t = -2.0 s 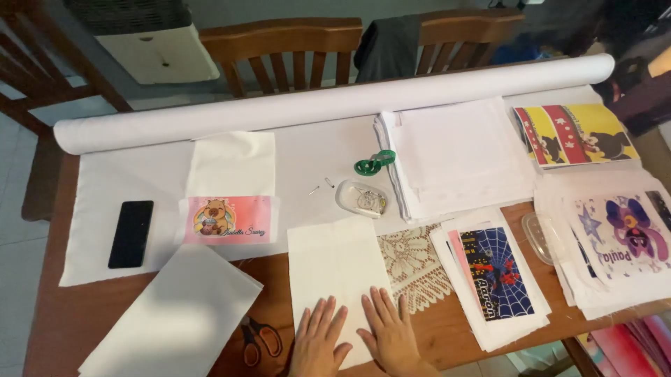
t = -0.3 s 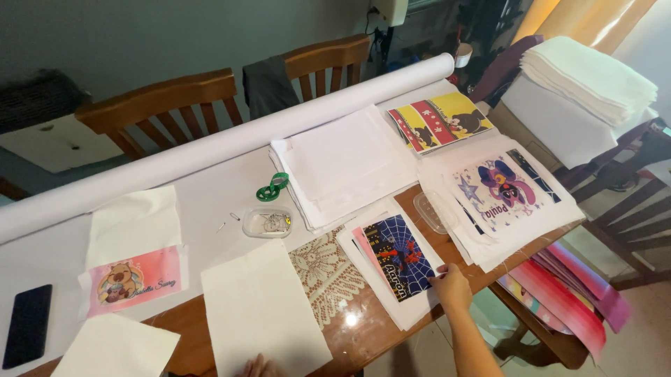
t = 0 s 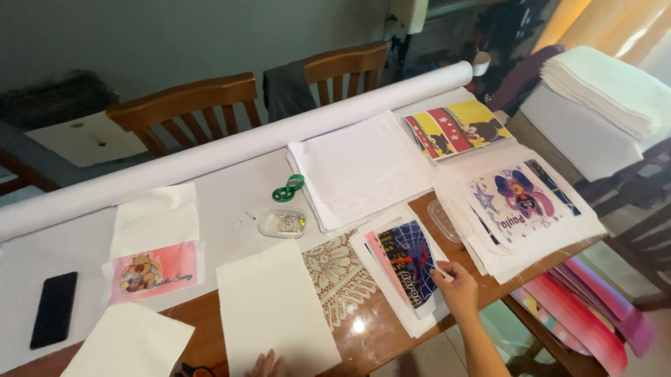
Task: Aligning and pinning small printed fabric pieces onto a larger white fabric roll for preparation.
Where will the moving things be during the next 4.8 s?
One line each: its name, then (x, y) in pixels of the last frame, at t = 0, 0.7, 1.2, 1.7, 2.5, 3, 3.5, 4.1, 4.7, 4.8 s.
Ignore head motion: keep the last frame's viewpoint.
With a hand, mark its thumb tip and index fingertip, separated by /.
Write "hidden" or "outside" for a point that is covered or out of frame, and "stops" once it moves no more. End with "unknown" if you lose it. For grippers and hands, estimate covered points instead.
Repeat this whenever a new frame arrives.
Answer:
Spider-Man "Aaron" printed fabric: (410, 262) (319, 348) (291, 341) (291, 336) (308, 329) (291, 332) outside (281, 360) stops
left hand: (290, 372)/(288, 351) (284, 365)/(284, 372) (236, 355)/(229, 331) (235, 359)/(230, 341) (240, 347)/(238, 338) (231, 354)/(236, 355) (236, 368)/outside (239, 353)/(242, 356) stops
right hand: (431, 274)/(435, 275) (365, 315)/(358, 313) (366, 310)/(357, 301) (367, 318)/(362, 301) (384, 306)/(378, 293) (362, 303)/(360, 301) (324, 324)/(335, 331) (313, 319)/(317, 318) stops

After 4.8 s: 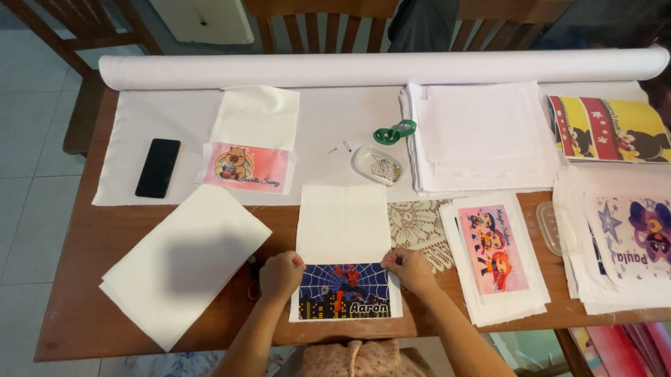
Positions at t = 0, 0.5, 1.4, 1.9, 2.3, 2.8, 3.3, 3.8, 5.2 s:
Spider-Man "Aaron" printed fabric: (345, 290) (345, 290) (347, 291) (346, 290) (346, 291) (346, 290) (344, 292) (347, 294) (327, 284)
left hand: (301, 267)/(302, 268) (301, 266)/(303, 267) (301, 265)/(302, 267) (300, 265)/(302, 267) (299, 266)/(302, 268) (299, 265)/(303, 268) (298, 264)/(301, 266) (300, 277)/(304, 272) (326, 280)/(321, 263)
right hand: (383, 267)/(386, 266) (382, 268)/(385, 266) (382, 266)/(386, 265) (381, 266)/(385, 264) (381, 266)/(386, 264) (381, 266)/(384, 264) (382, 267)/(386, 266) (381, 264)/(389, 266) (344, 157)/(345, 155)

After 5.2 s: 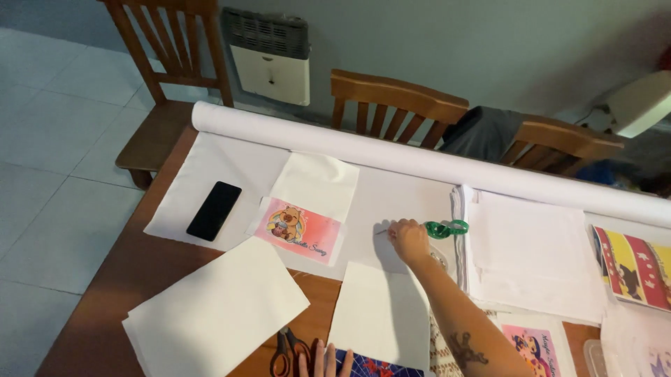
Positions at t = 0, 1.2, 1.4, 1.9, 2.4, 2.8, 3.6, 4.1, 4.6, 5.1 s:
straight pin: (386, 230) (367, 273) (339, 341) (346, 352) hidden hidden hidden hidden (343, 350) (343, 350)
left hand: (352, 368)/(353, 347) outside/(350, 347) outside/(348, 357) outside/(344, 349) outside/(338, 346) outside/(338, 346) outside/(334, 355) outside/(336, 348) outside/(339, 345) outside/(339, 351)
right hand: (390, 238)/(392, 236) (369, 278)/(365, 277) (349, 339)/(341, 341) (350, 351)/(348, 347) (350, 354)/(347, 346) (351, 355)/(349, 348) (351, 355)/(346, 349) (349, 350)/(352, 349) (350, 351)/(353, 345) (349, 352)/(354, 351)

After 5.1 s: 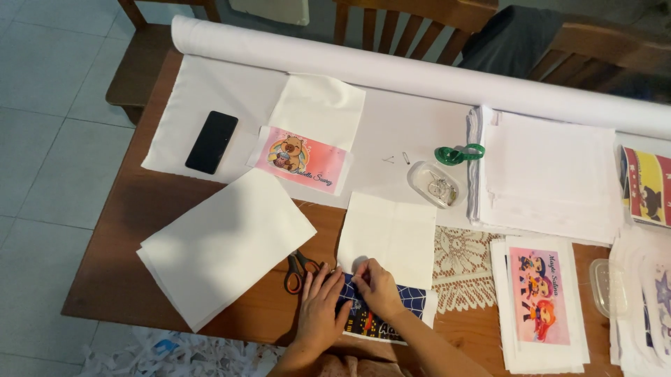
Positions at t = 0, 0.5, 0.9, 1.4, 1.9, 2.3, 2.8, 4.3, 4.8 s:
Spider-Man "Aaron" printed fabric: (380, 309) (380, 309) (380, 309) (383, 308) (388, 308) (391, 308) (393, 307) (385, 307) (381, 309)
left hand: (351, 299)/(345, 276) (348, 299)/(346, 282) (348, 300)/(345, 281) (347, 300)/(346, 282) (348, 299)/(346, 281) (348, 298)/(348, 280) (349, 298)/(349, 280) (342, 273)/(343, 269) (341, 274)/(338, 271)
right hand: (355, 277)/(360, 276) (354, 277)/(363, 276) (377, 281)/(377, 282) (418, 292)/(422, 290) (424, 290)/(426, 291) (427, 290)/(428, 290) (429, 292)/(431, 290) (424, 293)/(426, 290) (423, 297)/(423, 290)

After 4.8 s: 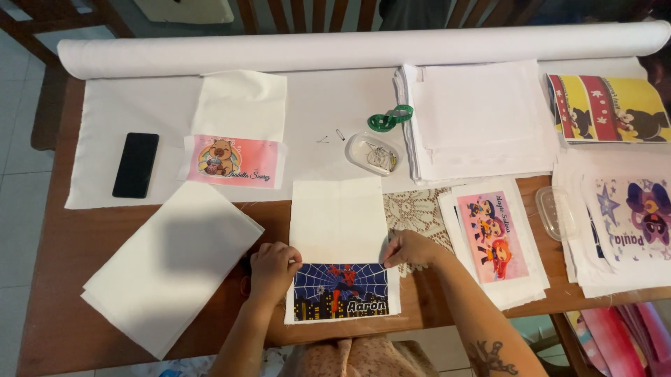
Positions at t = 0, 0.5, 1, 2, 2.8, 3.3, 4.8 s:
straight pin: (323, 141) (323, 141) (323, 141) (323, 141) (323, 141) (323, 141) (380, 257)
left hand: (301, 265)/(297, 263) (300, 264)/(298, 263) (300, 264)/(298, 263) (307, 262)/(315, 255) (379, 300)/(375, 263) stops
right hand: (382, 268)/(382, 261) (382, 265)/(384, 259) (381, 262)/(384, 258) (381, 261)/(384, 258) (382, 260)/(389, 253) (359, 215)/(365, 214) (384, 262)/(383, 261)

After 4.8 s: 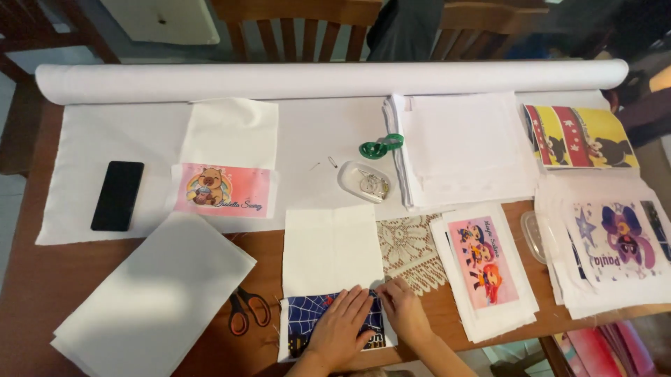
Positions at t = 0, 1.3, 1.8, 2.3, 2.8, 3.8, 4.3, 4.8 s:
left hand: (376, 333)/(372, 297) (374, 328)/(371, 298) (374, 328)/(371, 298) (374, 327)/(371, 298) (374, 326)/(371, 298) (371, 324)/(367, 297) (374, 328)/(371, 297) (347, 331)/(327, 292)
right hand: (381, 295)/(380, 294) (383, 293)/(378, 294) (385, 293)/(377, 291) (392, 296)/(382, 297) (383, 293)/(376, 292) (379, 295)/(377, 289) (376, 302)/(376, 287) (361, 282)/(366, 266)

